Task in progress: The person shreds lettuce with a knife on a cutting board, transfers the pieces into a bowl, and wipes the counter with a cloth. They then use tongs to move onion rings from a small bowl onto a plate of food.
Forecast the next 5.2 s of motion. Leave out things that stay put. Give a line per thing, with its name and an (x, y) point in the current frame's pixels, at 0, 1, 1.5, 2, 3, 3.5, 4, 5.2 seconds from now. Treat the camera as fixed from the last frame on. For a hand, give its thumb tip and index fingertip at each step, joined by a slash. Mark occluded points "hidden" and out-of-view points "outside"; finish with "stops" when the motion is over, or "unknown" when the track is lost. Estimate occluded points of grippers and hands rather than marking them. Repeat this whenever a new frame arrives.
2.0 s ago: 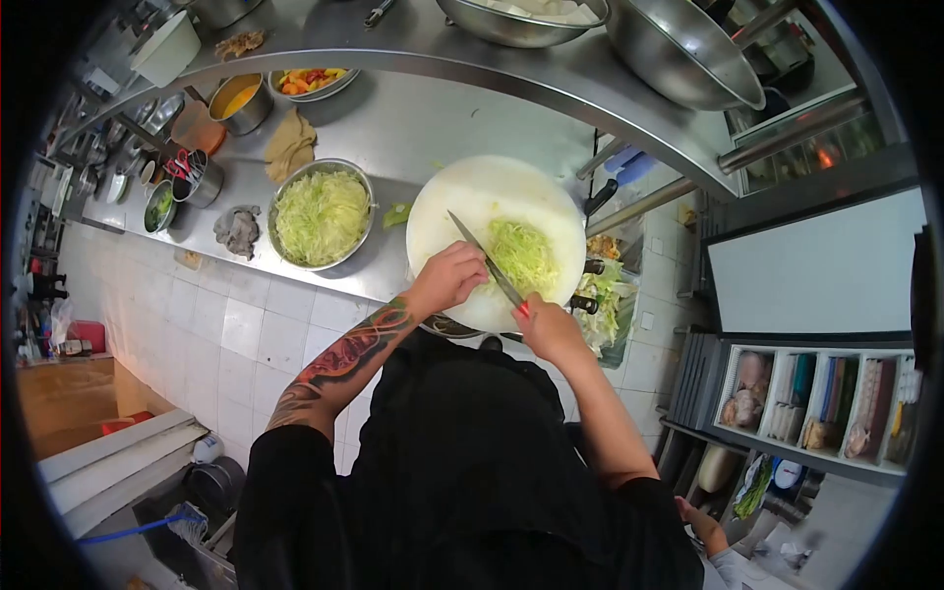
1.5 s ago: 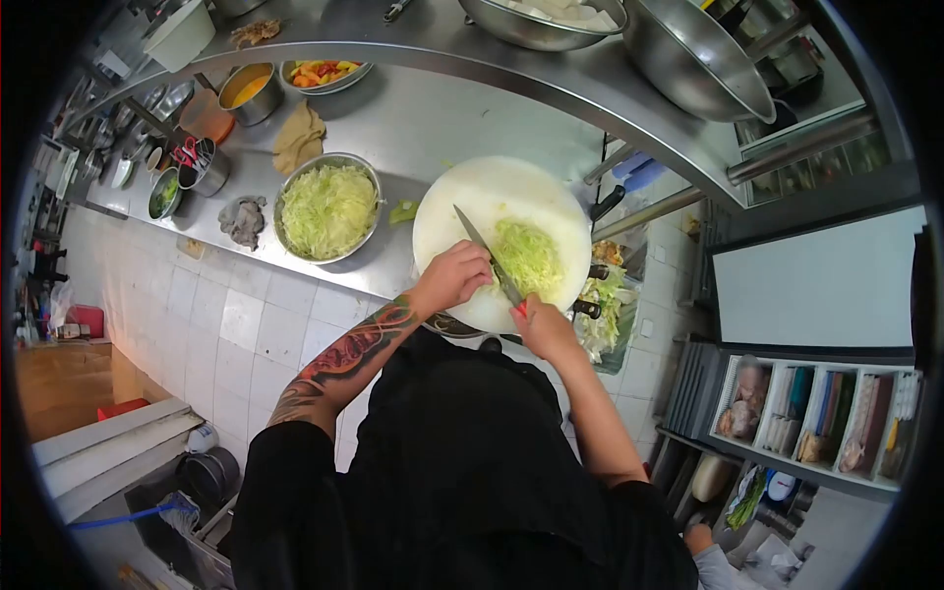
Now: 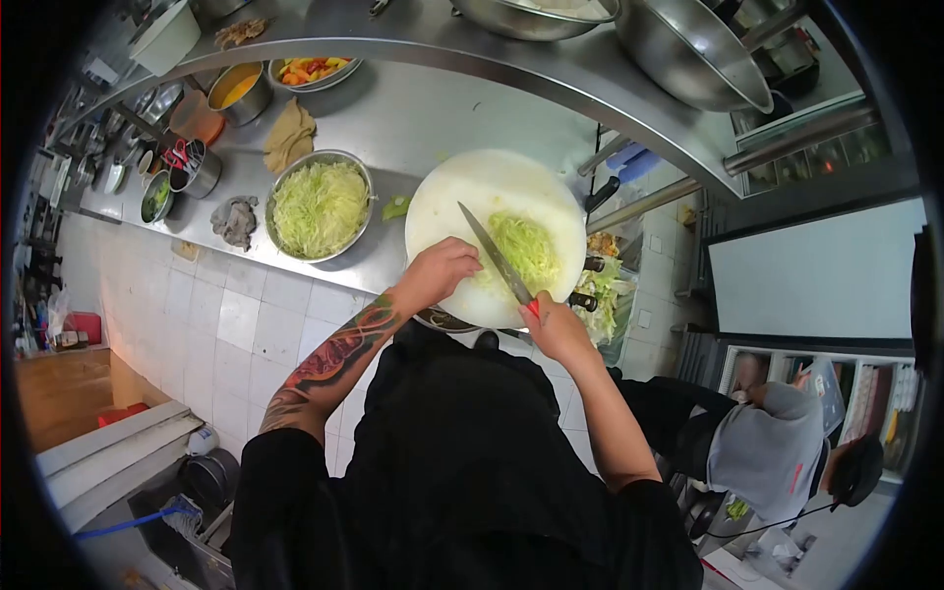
red-handled knife: (501, 263) (484, 267) (486, 272) (484, 271) (480, 268) (481, 274) (483, 280) (468, 272)
left hand: (473, 271)/(475, 266) (462, 269)/(471, 269) (463, 269)/(474, 266) (456, 269)/(466, 269) (459, 272)/(464, 272) (458, 274)/(460, 271) (453, 276)/(454, 272) (423, 299)/(421, 296)
right hand: (520, 306)/(539, 307) (509, 307)/(527, 304) (513, 316)/(531, 312) (512, 316)/(530, 311) (510, 311)/(527, 306) (514, 318)/(531, 313) (510, 323)/(529, 318) (499, 322)/(517, 318)

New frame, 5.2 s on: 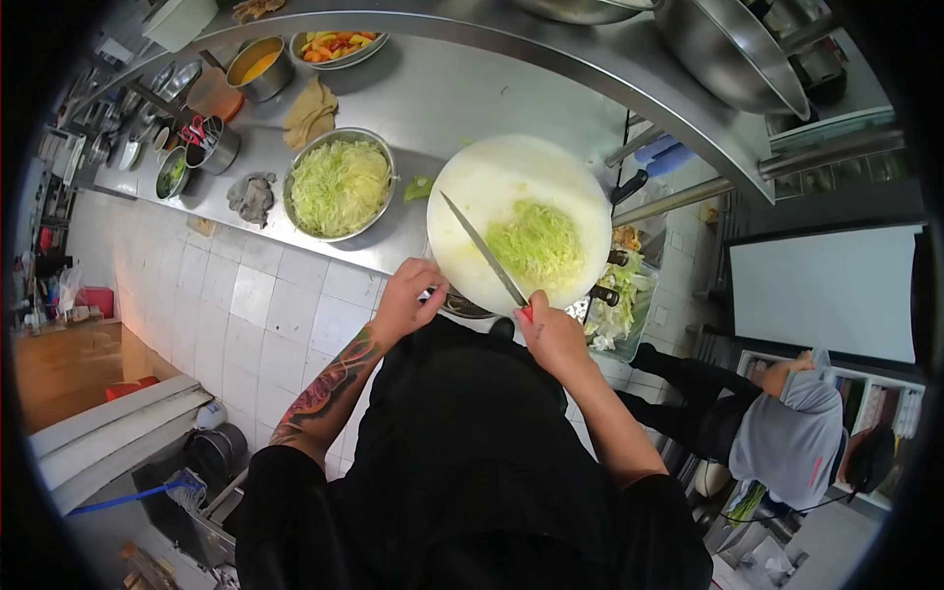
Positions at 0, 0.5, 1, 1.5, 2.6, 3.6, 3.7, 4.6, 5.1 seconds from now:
red-handled knife: (490, 258) (549, 240) (582, 310) (556, 251) (546, 270) (581, 217) (539, 223) (430, 305) (545, 249)
pile of shredded lettuce: (535, 245) (535, 245) (557, 239) (523, 234) (562, 214) hidden hidden hidden hidden
left hand: (443, 284)/(441, 280) (500, 299)/(499, 284) (550, 294)/(572, 250) (552, 275)/(550, 219) (578, 235)/(579, 213) (418, 185)/(401, 133) (465, 193)/(451, 142) (439, 214)/(442, 180) (312, 217)/(311, 219)
right hand: (519, 312)/(537, 308) (568, 299)/(586, 291) (605, 349)/(627, 331) (556, 311)/(568, 285) (530, 301)/(530, 299) (586, 269)/(591, 243) (560, 283)/(563, 254) (417, 311)/(422, 314) (528, 300)/(544, 275)

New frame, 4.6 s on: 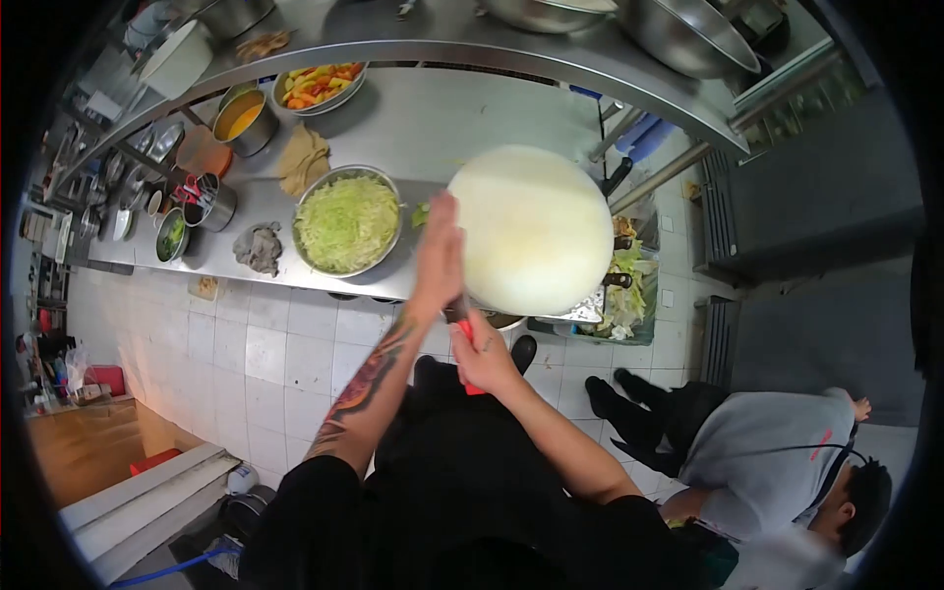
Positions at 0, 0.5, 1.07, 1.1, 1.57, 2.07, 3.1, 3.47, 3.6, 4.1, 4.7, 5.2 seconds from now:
red-handled knife: (462, 317) (557, 245) (549, 219) (550, 217) (551, 231) stops
steel bowl of shredded lettuce: (348, 221) (369, 218) (321, 346) (321, 354) (362, 280) (384, 286) stops
gray cloth: (258, 248) (258, 248) (258, 248) (258, 248) (258, 248) (258, 248) (271, 222) (379, 305) (325, 280) (235, 249) stops
tan cloth: (302, 159) (302, 159) (302, 159) (302, 159) (302, 159) (302, 159) (302, 159) (302, 159) (302, 159) (308, 163) (282, 161) (300, 138)
left hand: (456, 228)/(452, 196) (324, 258)/(321, 261) (288, 403)/(293, 407) (288, 410)/(293, 414) (310, 327)/(314, 331) (297, 321)/(306, 313) (266, 228)/(261, 203) (364, 306)/(377, 292) (322, 288)/(334, 275) (307, 173)/(304, 143) (281, 161)/(280, 145) (306, 142)/(303, 122)
right hand: (452, 324)/(456, 327) (553, 294)/(562, 268) (550, 272)/(556, 245) (550, 272)/(557, 244) (544, 270)/(553, 242) (421, 291)/(417, 270) (480, 341)/(475, 334) (353, 374)/(352, 366) (356, 378)/(356, 370) (383, 363)/(388, 355) (353, 382)/(360, 376) (364, 409)/(372, 405)

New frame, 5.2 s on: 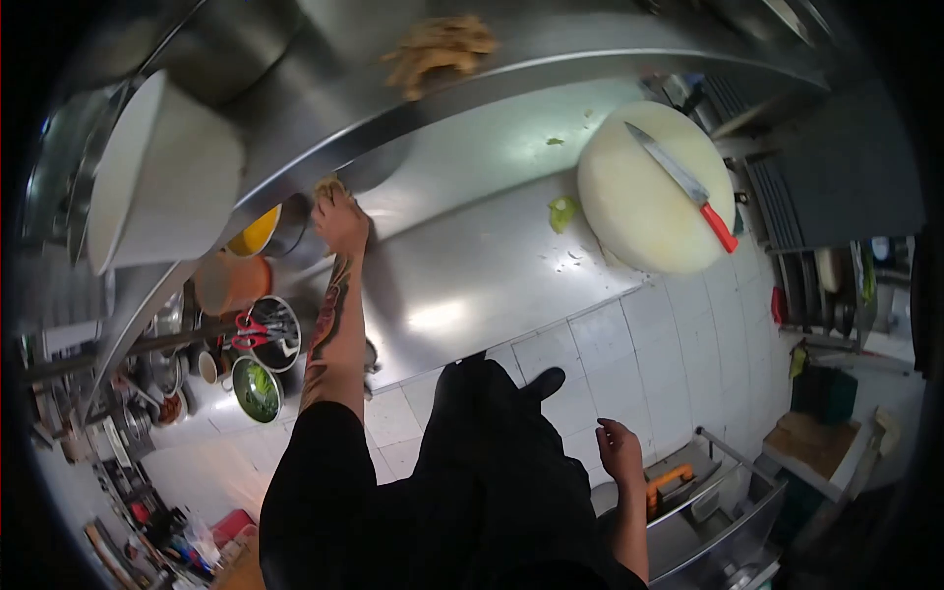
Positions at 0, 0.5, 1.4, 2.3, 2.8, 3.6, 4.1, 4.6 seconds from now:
red-handled knife: (684, 181) (684, 181) (684, 181) (684, 181) (684, 181) (676, 179) (755, 234) (791, 202)
tan cloth: (335, 198) (615, 351) (596, 88) (518, 196) (682, 338) (503, 239) (574, 148) (569, 230)
green lettuce scrap: (562, 214) (562, 214) (562, 214) (572, 243) hidden hidden hidden hidden
left hand: (353, 197)/(336, 178) (622, 345)/(633, 331) (601, 86)/(612, 81) (534, 231)/(553, 202) (682, 351)/(705, 334) (535, 259)/(533, 227) (608, 171)/(621, 162) (598, 208)/(593, 188)
right hand: (600, 426)/(602, 417) (608, 447)/(607, 438) (601, 434)/(600, 431) (620, 318)/(602, 316) (674, 321)/(665, 312) (707, 230)/(710, 202) (788, 282)/(780, 263) (815, 226)/(804, 214)

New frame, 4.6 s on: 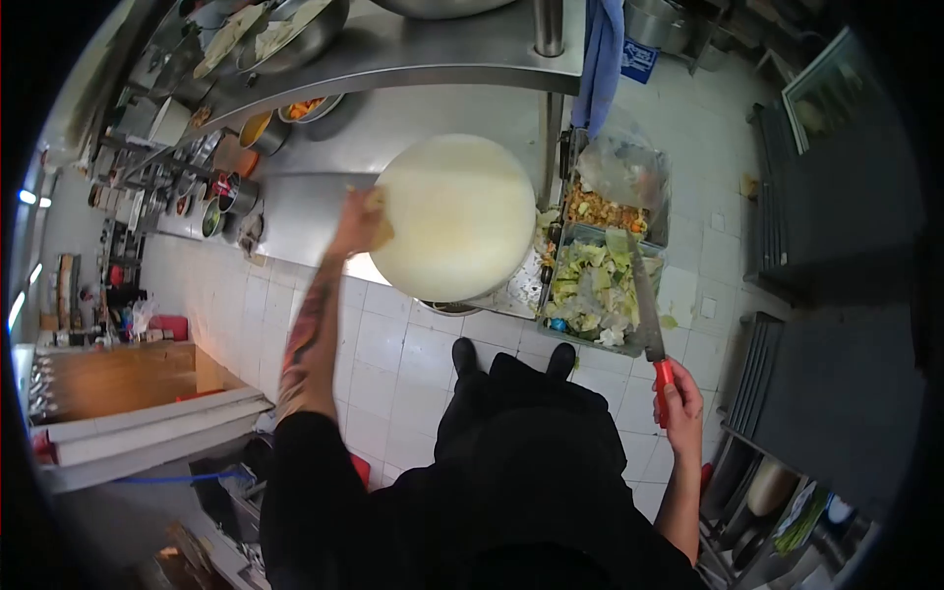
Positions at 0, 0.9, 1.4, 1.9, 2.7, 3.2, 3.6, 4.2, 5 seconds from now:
red-handled knife: (652, 327) (684, 340) (694, 361) (666, 356) (640, 311) (673, 345) (671, 375) (669, 390) (496, 223)
tan cloth: (376, 218) (409, 204) (396, 175) (417, 137) (526, 302) (628, 311) (596, 234) (602, 292) (361, 229)
left hand: (372, 203)/(374, 188) (411, 206)/(403, 194) (439, 176)/(438, 165) (428, 127)/(424, 129) (541, 302)/(540, 290) (669, 316)/(665, 307) (630, 220)/(620, 210) (638, 282)/(632, 278) (305, 258)/(304, 242)
right hand: (667, 380)/(665, 355) (691, 382)/(689, 364) (693, 401)/(691, 384) (668, 392)/(667, 376) (656, 339)/(649, 322) (693, 383)/(681, 362) (688, 432)/(691, 405) (692, 443)/(699, 439) (489, 289)/(499, 260)

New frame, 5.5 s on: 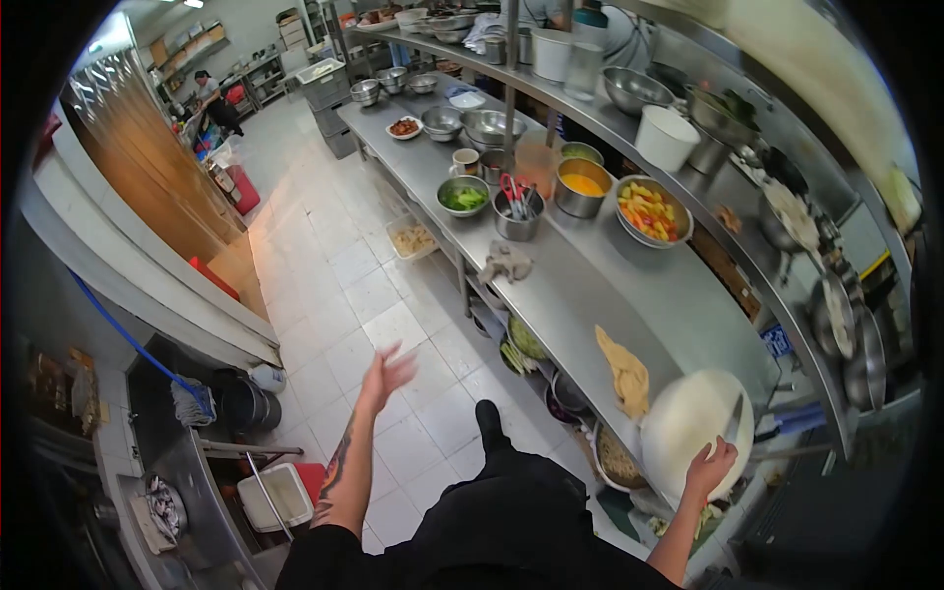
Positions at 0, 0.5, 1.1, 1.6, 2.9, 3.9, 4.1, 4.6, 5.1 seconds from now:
red-handled knife: (732, 431) (728, 442) (723, 456) stops
empty small steel bowl: (422, 83) (422, 83) (422, 83) (422, 83) (315, 244) hidden hidden hidden hidden
left hand: (397, 374)/(396, 364) (378, 479)/(377, 479) (273, 263)/(273, 261) (313, 199)/(317, 194) (324, 179)/(335, 183) (313, 166)/(318, 166) (331, 120)/(332, 123) (361, 86)/(362, 84) (339, 102)/(337, 106)
right hand: (709, 441)/(717, 432) (412, 261)/(411, 260) (391, 195)/(394, 194) (420, 143)/(423, 150) (306, 260)/(315, 267) (341, 201)/(346, 200) (350, 168)/(354, 167) (351, 198)/(359, 202) (493, 184)/(496, 192)

